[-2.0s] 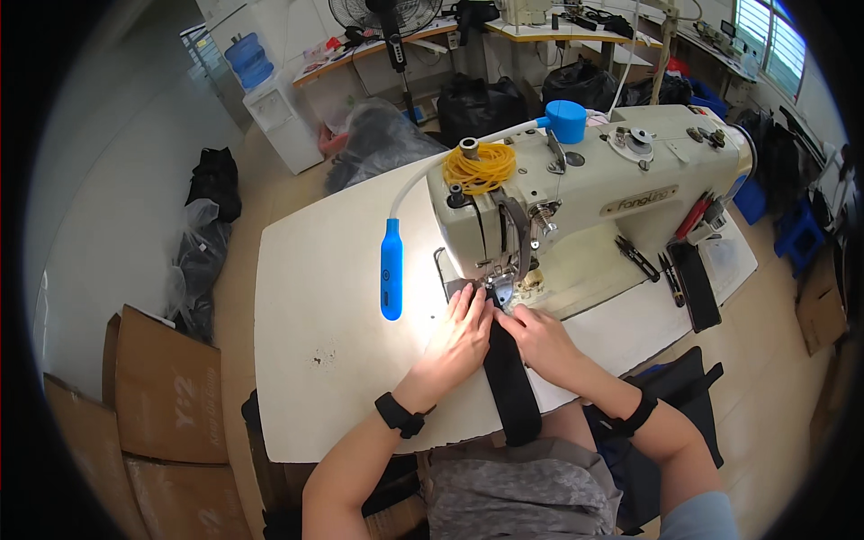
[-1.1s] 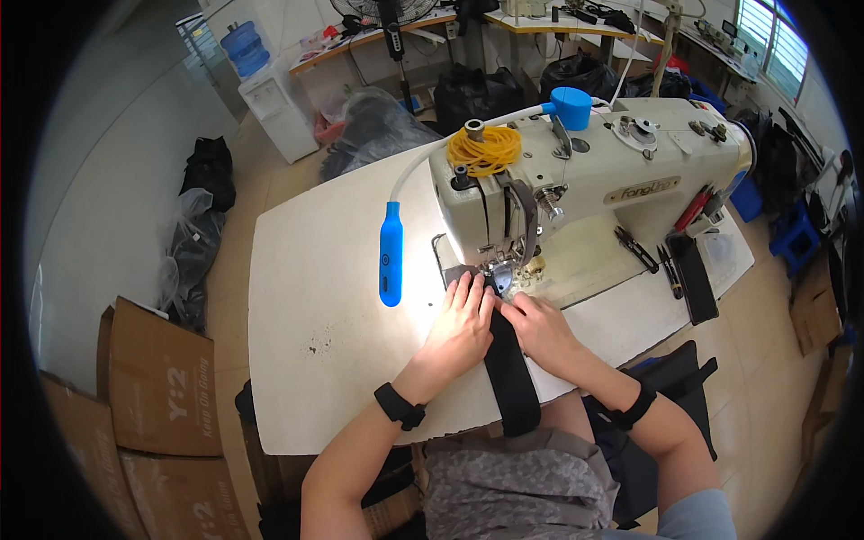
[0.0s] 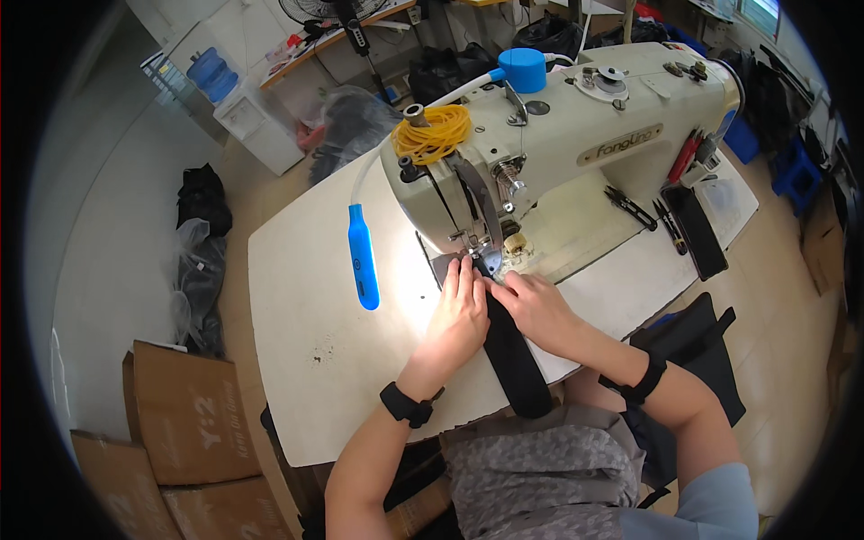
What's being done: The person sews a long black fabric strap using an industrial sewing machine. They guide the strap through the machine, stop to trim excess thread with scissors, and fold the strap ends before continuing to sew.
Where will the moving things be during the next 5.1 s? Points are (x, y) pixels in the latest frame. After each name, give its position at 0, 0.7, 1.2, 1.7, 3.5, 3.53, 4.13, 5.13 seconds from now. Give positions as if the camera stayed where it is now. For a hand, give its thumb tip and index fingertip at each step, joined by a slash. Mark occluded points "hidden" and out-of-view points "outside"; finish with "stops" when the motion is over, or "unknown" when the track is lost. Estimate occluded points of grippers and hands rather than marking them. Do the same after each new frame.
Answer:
long black fabric strap: (510, 354) (502, 352) (504, 345) (521, 381) (540, 434) stops
left hand: (477, 310)/(472, 273) (475, 315)/(469, 275) (479, 309)/(471, 272) (466, 335)/(484, 332) (526, 429)/(528, 415) (524, 429)/(526, 415) (521, 433)/(525, 419) (517, 463)/(539, 419)
right hand: (510, 304)/(490, 281) (508, 359)/(523, 332) (493, 317)/(496, 293) (545, 408)/(530, 358) (551, 421)/(552, 392) (549, 422)/(548, 392) (549, 425)/(547, 405) (562, 423)/(558, 408)

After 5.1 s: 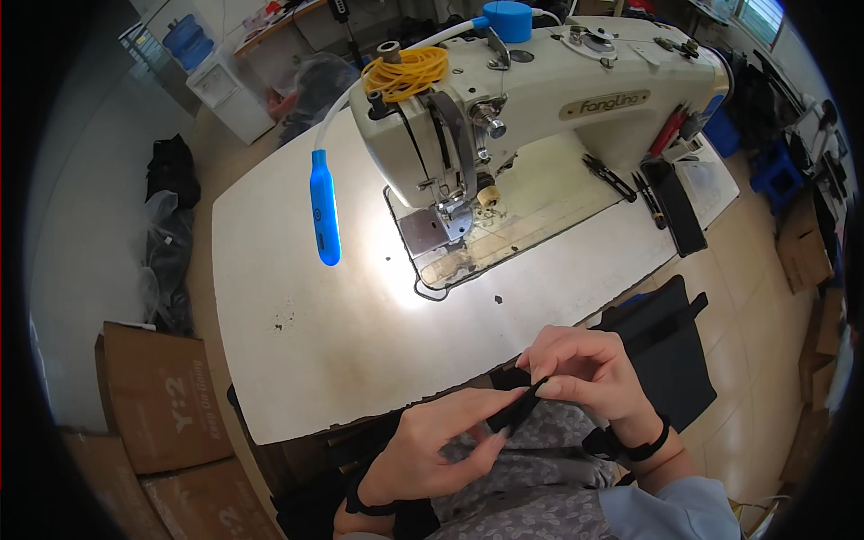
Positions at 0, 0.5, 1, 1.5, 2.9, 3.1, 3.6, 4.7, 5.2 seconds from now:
long black fabric strap: (514, 409) (524, 415) (520, 401) (509, 394) (477, 326) (477, 313) (475, 310) (472, 302) (469, 300)
left hand: (492, 438)/(516, 389) (503, 419)/(517, 404) (497, 406)/(507, 391) (501, 405)/(498, 383) (444, 254)/(441, 253) (446, 249)/(442, 251) (444, 248)/(439, 243) (440, 235)/(436, 234) (436, 233)/(435, 229)
right hand: (541, 394)/(536, 376) (540, 409)/(531, 395) (527, 383)/(515, 380) (518, 387)/(513, 377) (503, 345)/(489, 305) (497, 333)/(495, 292) (495, 332)/(496, 293) (490, 319)/(490, 280) (487, 315)/(488, 276)

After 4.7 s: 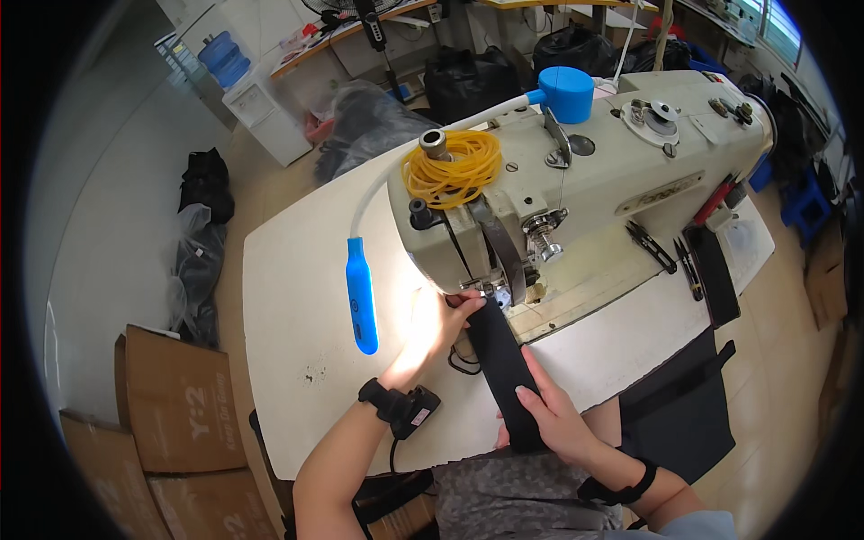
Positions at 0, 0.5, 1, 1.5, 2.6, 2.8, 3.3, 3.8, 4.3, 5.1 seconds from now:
long black fabric strap: (505, 370) (502, 367) (505, 367) (505, 365) (509, 379) (507, 379) (509, 379) (514, 386) (508, 382) (510, 379)
left hand: (478, 299)/(474, 295) (475, 296)/(473, 291) (474, 296)/(471, 288) (476, 294)/(471, 287) (473, 292)/(468, 285) (469, 290)/(463, 283) (488, 412)/(500, 369) (503, 418)/(498, 378) (500, 422)/(497, 380) (488, 399)/(491, 358)
right hand: (521, 391)/(525, 349) (519, 387)/(523, 345) (519, 384)/(523, 343) (517, 383)/(521, 342) (524, 432)/(536, 377) (523, 431)/(532, 376) (521, 437)/(531, 378) (527, 452)/(537, 397) (526, 447)/(535, 394) (521, 441)/(530, 384)

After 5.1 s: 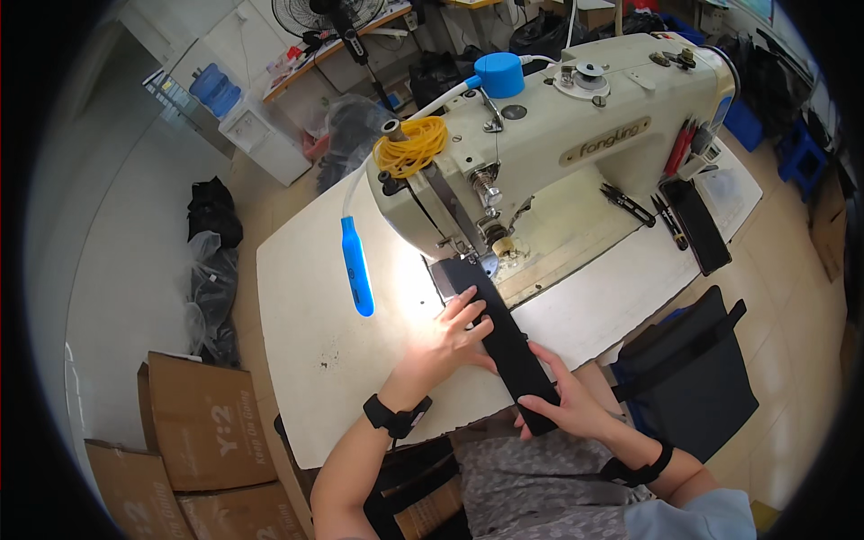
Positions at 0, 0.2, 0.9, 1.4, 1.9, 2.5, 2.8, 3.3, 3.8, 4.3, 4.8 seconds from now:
left hand: (491, 367)/(487, 326) (504, 390)/(503, 352) (508, 403)/(510, 357) (507, 390)/(494, 332) (494, 363)/(482, 309) (505, 385)/(492, 317) (514, 405)/(509, 350) (509, 392)/(508, 338) (501, 380)/(497, 314) (507, 390)/(503, 330) (512, 404)/(515, 364)
right hand: (524, 402)/(528, 348) (524, 407)/(531, 351) (524, 402)/(531, 345) (528, 413)/(536, 352) (520, 406)/(532, 342) (530, 413)/(542, 350) (539, 404)/(544, 356) (526, 396)/(535, 343) (528, 407)/(538, 349) (524, 405)/(533, 344) (536, 423)/(547, 362)

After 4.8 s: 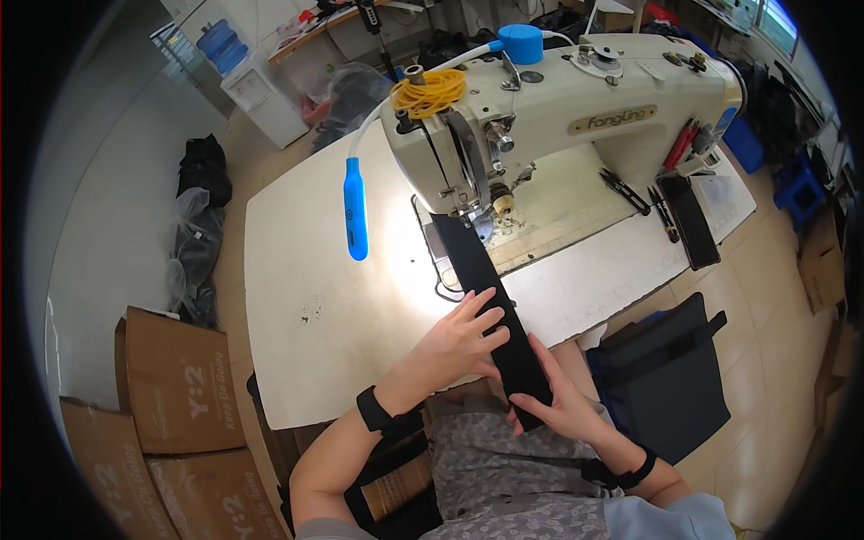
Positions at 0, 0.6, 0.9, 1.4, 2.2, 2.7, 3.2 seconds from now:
left hand: (493, 376)/(501, 334) (486, 353)/(488, 305) (480, 338)/(481, 290) (479, 337)/(485, 294) (498, 387)/(499, 333) (501, 383)/(496, 329) (475, 340)/(483, 308)
right hand: (517, 397)/(532, 336) (508, 379)/(520, 318) (514, 388)/(526, 326) (508, 375)/(518, 318) (519, 379)/(526, 335) (515, 371)/(523, 327) (509, 362)/(516, 319)

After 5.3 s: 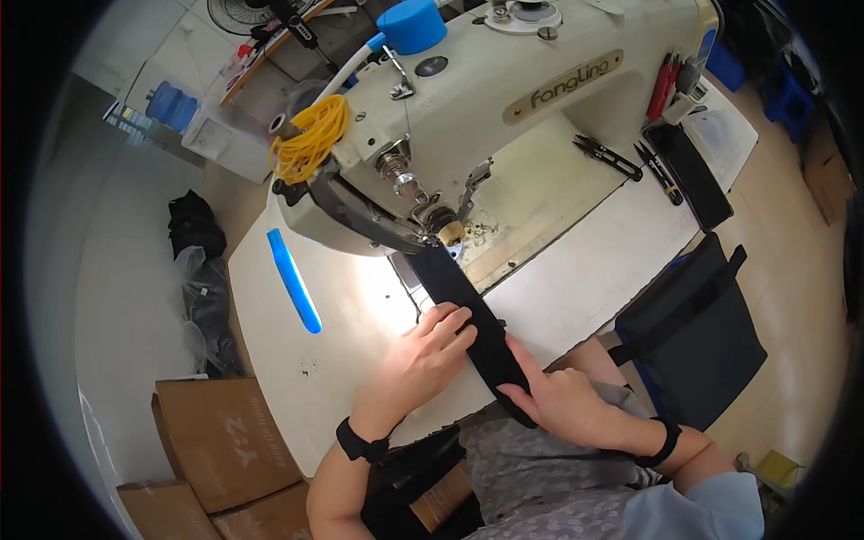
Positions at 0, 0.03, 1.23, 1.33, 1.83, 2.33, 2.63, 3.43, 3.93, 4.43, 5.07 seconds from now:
long black fabric strap: (479, 328) (479, 329) (470, 323) (472, 320) (448, 272) (454, 263) (461, 265) stops
left hand: (459, 352)/(471, 332) (460, 354)/(471, 333) (478, 367)/(479, 350) (485, 368)/(482, 350) (519, 350)/(505, 332) (532, 355)/(513, 328) stops
right hand: (507, 392)/(516, 336) (507, 393)/(516, 337) (539, 414)/(528, 364) (557, 407)/(541, 358) (540, 338)/(507, 310) (538, 339)/(510, 311) (540, 337)/(515, 311) (538, 337)/(514, 313) (538, 339)/(512, 312) (535, 337)/(512, 311) (531, 337)/(512, 312)

